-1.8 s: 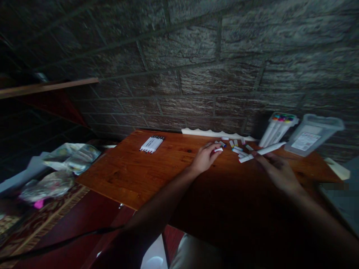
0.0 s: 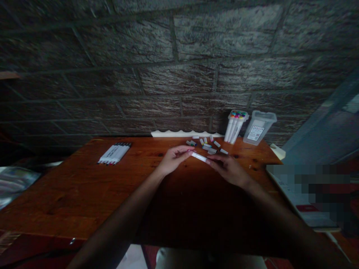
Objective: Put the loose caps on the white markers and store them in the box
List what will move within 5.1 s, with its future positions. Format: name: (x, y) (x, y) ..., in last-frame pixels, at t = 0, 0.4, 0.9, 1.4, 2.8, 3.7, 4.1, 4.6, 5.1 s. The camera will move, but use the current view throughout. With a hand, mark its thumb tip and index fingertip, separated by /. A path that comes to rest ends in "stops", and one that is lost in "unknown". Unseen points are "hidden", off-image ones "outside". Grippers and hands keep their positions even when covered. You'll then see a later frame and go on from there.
white marker with pink ends: (204, 160) (202, 161) (196, 170) (197, 173) (195, 173) (205, 158) (199, 166) (196, 171) (206, 153)
white cap with pink end: (192, 153) (193, 158) (182, 168) (184, 172) (181, 171) (193, 153) (184, 165) (182, 170) (195, 149)
left hand: (193, 154)/(195, 149) (194, 156)/(193, 163) (176, 139)/(191, 144) (181, 143)/(196, 151) (163, 138)/(181, 137) (193, 156)/(193, 151) (173, 135)/(187, 140) (171, 141)/(188, 139) (182, 142)/(184, 138)
right hand: (208, 162)/(203, 161) (207, 163)/(203, 164) (199, 175)/(194, 172) (197, 180)/(195, 179) (195, 178)/(193, 176) (210, 160)/(207, 162) (201, 171)/(199, 169) (196, 176)/(195, 176) (210, 158)/(208, 155)

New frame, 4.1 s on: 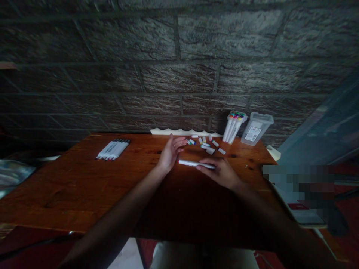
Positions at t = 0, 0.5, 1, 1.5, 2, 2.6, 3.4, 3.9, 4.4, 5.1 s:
white marker with pink ends: (197, 164) (194, 169) (204, 152) (195, 153) (193, 151) (203, 144) (206, 145) (248, 113) (254, 97) (247, 105)
white cap with pink end: (182, 162) (181, 168) (194, 147) (189, 147) (182, 141) (186, 142) (187, 147) (226, 114) (241, 107) hidden
left hand: (172, 133)/(186, 139) (170, 139)/(186, 138) (181, 140)/(183, 137) (188, 146)/(189, 141) (179, 140)/(179, 133) (182, 144)/(181, 137) (185, 149)/(182, 142) (189, 154)/(187, 140) (188, 157)/(187, 148) (187, 157)/(186, 148)
right hand: (199, 168)/(197, 167) (194, 173)/(192, 173) (208, 157)/(205, 154) (201, 164)/(200, 159) (202, 167)/(201, 162) (219, 151)/(221, 144) (227, 147)/(229, 140) (269, 113)/(270, 111) (267, 84)/(268, 82) (255, 90)/(255, 89)

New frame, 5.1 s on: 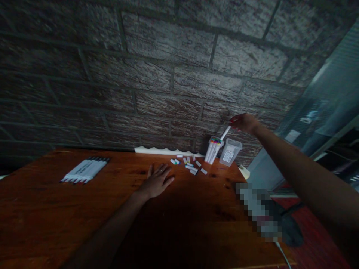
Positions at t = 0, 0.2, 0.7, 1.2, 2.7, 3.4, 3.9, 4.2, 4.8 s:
white marker with pink ends: (224, 134) (217, 146) hidden hidden hidden hidden hidden hidden hidden
right hand: (229, 124)/(229, 122) (220, 134)/(219, 135) (214, 145)/(211, 145) (196, 172)/(196, 177) (197, 169)/(196, 167) (194, 175)/(195, 172) (192, 179)/(193, 177) (192, 181)/(192, 174) (194, 176)/(193, 175)

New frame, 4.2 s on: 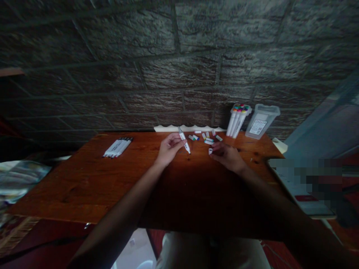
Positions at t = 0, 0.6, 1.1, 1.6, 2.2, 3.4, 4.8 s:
white marker with gray tips: (185, 140) (187, 141) (195, 141) (207, 143) (226, 138) (219, 141) (235, 141)
white cap with gray end: (210, 151) (210, 152) (210, 152) (210, 152) (202, 147) (194, 150) (197, 151)
left hand: (187, 143)/(183, 138) (185, 140)/(183, 137) (191, 142)/(187, 143) (200, 146)/(198, 142) (204, 146)/(201, 140) (198, 155)/(199, 148) (200, 158)/(198, 152)
right hand: (212, 155)/(211, 148) (214, 150)/(212, 149) (212, 148)/(213, 142) (214, 148)/(211, 142) (226, 135)/(223, 136) (217, 144)/(217, 144) (223, 141)/(222, 138)

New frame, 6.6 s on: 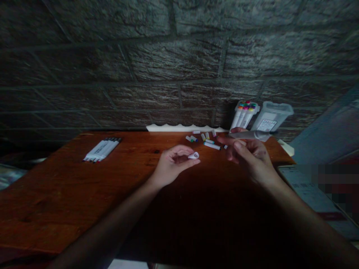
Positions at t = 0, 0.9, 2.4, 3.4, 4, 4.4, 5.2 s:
white marker with gray tips: (250, 135) (238, 144) (241, 153) (243, 149) (240, 148) (235, 161) (245, 148)
white cap with gray end: (194, 155) (194, 157) (195, 160) (194, 159) (197, 160) (196, 162) (194, 162)
left hand: (199, 164)/(194, 155) (200, 165)/(197, 158) (201, 165)/(199, 158) (199, 164)/(196, 151) (200, 166)/(202, 157) (199, 166)/(200, 161) (197, 166)/(200, 160)
right hand: (236, 143)/(227, 136) (223, 144)/(219, 155) (222, 155)/(218, 149) (223, 152)/(221, 151) (223, 151)/(221, 146) (214, 167)/(211, 167) (226, 154)/(225, 155)

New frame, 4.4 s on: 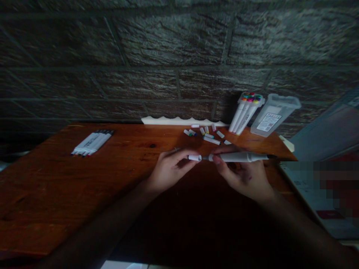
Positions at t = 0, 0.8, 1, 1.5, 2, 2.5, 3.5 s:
white marker with gray tips: (238, 157) (251, 143) (250, 152) (243, 146) (247, 143) (241, 152) (227, 167)
white cap with gray end: (195, 158) (193, 157) (193, 157) (194, 157) (196, 153) (192, 150) (189, 146)
left hand: (197, 162)/(199, 156) (196, 162)/(199, 155) (195, 161)/(198, 155) (197, 162)/(198, 154) (200, 164)/(198, 152) (197, 159)/(196, 149) (192, 154)/(192, 144)
right hand: (215, 163)/(211, 163) (228, 149)/(227, 150) (225, 151)/(224, 154) (222, 151)/(218, 146) (244, 145)/(237, 140) (226, 158)/(230, 166) (216, 176)/(219, 183)

